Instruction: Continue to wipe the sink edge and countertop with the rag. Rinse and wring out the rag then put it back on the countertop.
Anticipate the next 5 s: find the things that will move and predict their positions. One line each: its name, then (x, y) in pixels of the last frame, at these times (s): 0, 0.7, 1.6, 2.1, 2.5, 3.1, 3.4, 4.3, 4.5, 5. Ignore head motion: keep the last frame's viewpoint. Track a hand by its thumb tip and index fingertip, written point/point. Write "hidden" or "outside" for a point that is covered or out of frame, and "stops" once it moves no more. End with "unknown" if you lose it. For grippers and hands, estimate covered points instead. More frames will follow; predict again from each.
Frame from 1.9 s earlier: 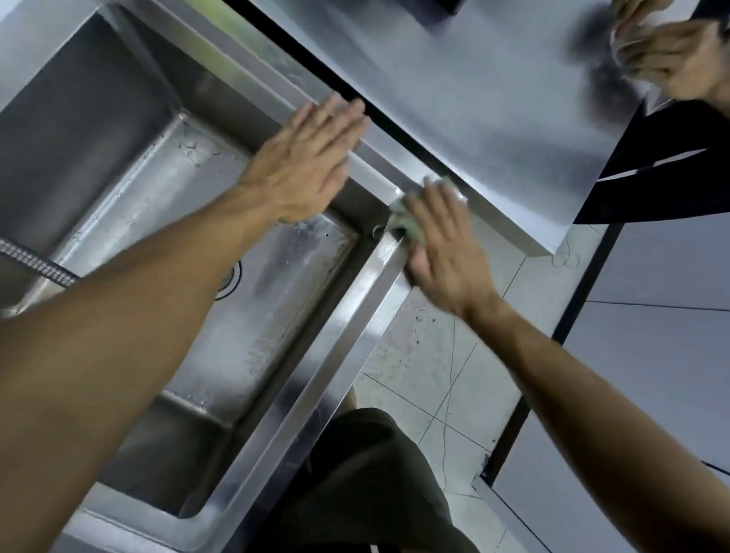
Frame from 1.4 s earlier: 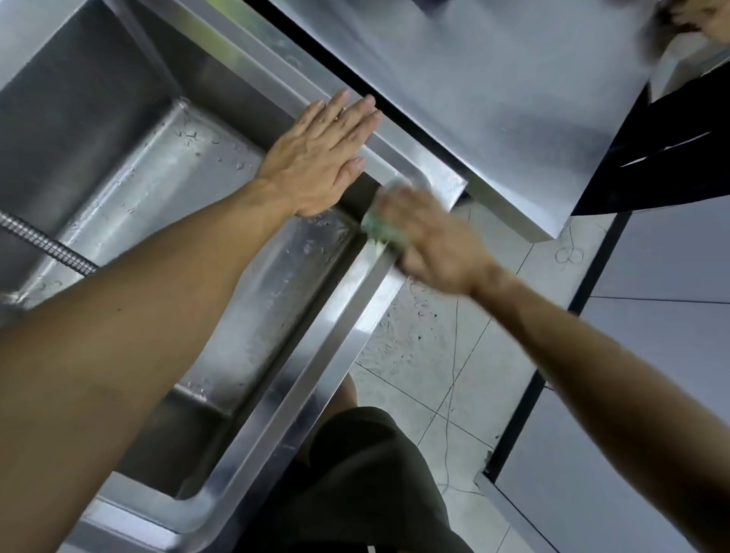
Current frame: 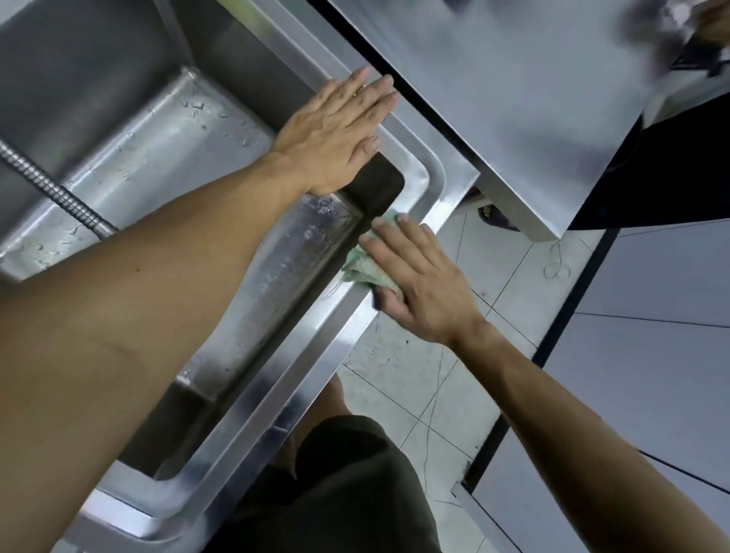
pale green rag: (367, 263) (383, 226) (218, 349) (241, 294) (231, 300) (233, 296) (234, 296) (221, 305) stops
left hand: (377, 134)/(388, 83) (378, 135)/(388, 86) (175, 301)/(198, 311) outside/(12, 136) outside outside (120, 257)/(147, 264) (193, 299)/(189, 295) (179, 293)/(203, 296) (191, 279)/(212, 289)
right hand: (377, 280)/(372, 231) (390, 241)/(379, 206) (217, 340)/(237, 356) (230, 296)/(256, 305) (228, 288)/(244, 294) (215, 290)/(228, 310) (209, 288)/(198, 294) (217, 286)/(213, 288) (202, 281)/(205, 291) (203, 266)/(207, 276)

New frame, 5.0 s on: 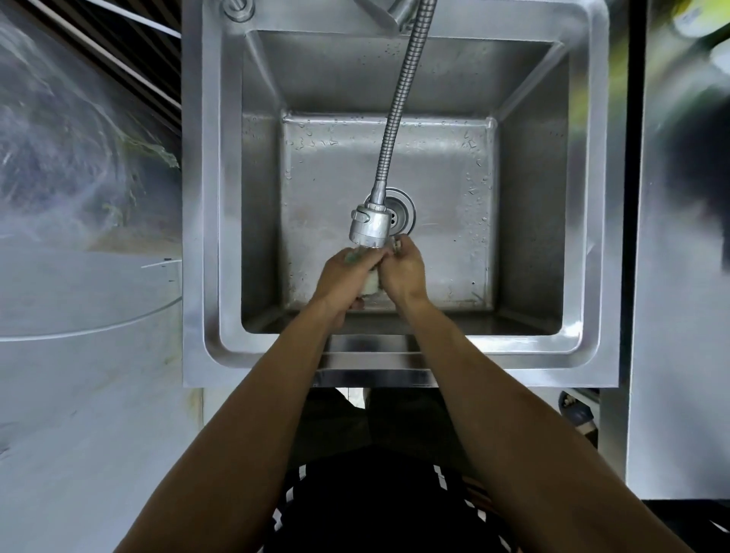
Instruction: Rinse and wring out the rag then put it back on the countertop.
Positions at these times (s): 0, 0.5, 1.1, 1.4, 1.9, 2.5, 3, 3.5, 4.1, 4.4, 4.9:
pale green rag: (370, 276) (355, 287) (363, 279) (354, 281) (403, 262) (407, 197) (409, 186) (383, 281) (374, 292) (371, 295) (379, 289)
metal faucet lever handle: (379, 14) (379, 14) (379, 14) (379, 14) (379, 14) (379, 14) (391, 20) (393, 30) hidden hidden hidden
left hand: (373, 245)/(374, 260) (355, 261)/(360, 256) (359, 250)/(364, 251) (347, 249)/(345, 251) (348, 225)/(351, 223) (395, 24)/(393, 37) (403, 24)/(387, 12) (374, 261)/(383, 268) (353, 288)/(373, 277) (364, 271)/(374, 271) (367, 315)/(364, 297)
right hand: (384, 243)/(379, 250) (364, 251)/(363, 244) (375, 270)/(370, 259) (374, 265)/(365, 252) (421, 259)/(396, 247) (426, 188)/(401, 185) (424, 179)/(397, 166) (396, 264)/(383, 251) (409, 292)/(391, 280) (402, 279)/(387, 281) (383, 321)/(385, 309)

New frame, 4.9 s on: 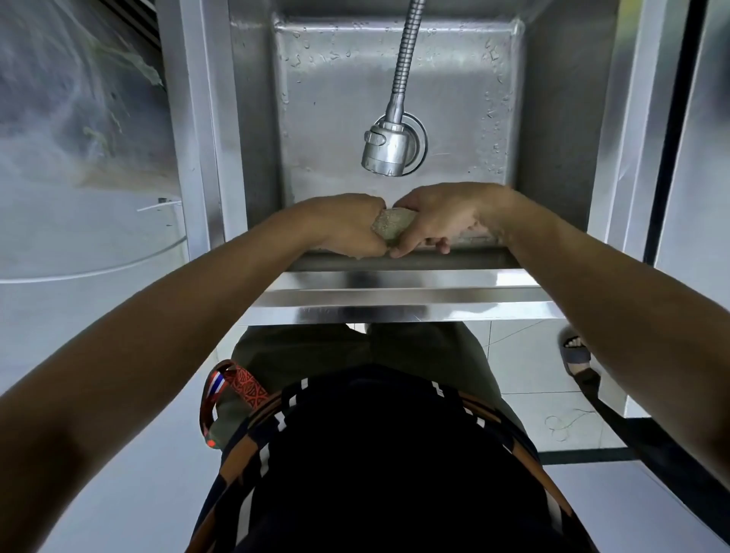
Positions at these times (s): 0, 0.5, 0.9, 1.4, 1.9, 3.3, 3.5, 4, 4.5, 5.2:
pale green rag: (394, 223) (396, 206) (412, 206) (417, 196) (425, 203) (435, 196) (440, 197) (439, 190) (440, 191) (442, 169)
left hand: (381, 251)/(377, 232) (389, 240)/(387, 231) (381, 207)/(401, 189) (406, 206)/(399, 208) (431, 234)/(424, 224) (440, 221)/(435, 213) (428, 196)/(425, 183) (433, 212)/(425, 208) (453, 216)/(445, 215) (459, 180)/(433, 178)
right hand: (398, 256)/(400, 244) (406, 205)/(409, 189) (410, 215)/(405, 216) (427, 206)/(431, 206) (435, 201)/(434, 193) (448, 199)/(443, 178) (443, 208)/(447, 204) (451, 195)/(451, 196) (454, 196)/(455, 189) (452, 146)/(443, 161)

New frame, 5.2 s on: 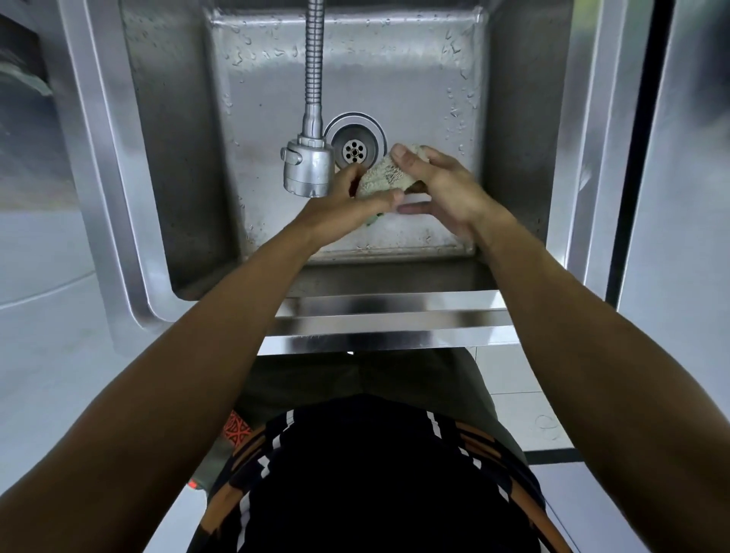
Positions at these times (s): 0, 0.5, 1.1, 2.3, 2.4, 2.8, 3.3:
pale green rag: (386, 179) (388, 172) (418, 191) (611, 424) (630, 437) (677, 399) (684, 362)
left hand: (403, 193)/(381, 188) (366, 160)/(369, 159) (390, 201)/(380, 186) (588, 383)/(641, 389) (630, 390)/(662, 420) (699, 362)/(704, 355) (665, 376)/(687, 332)
right hand: (391, 155)/(388, 170) (409, 169)/(405, 158) (447, 174)/(447, 157) (635, 477)/(698, 439) (643, 494)/(700, 457) (674, 452)/(697, 431) (636, 417)/(671, 380)

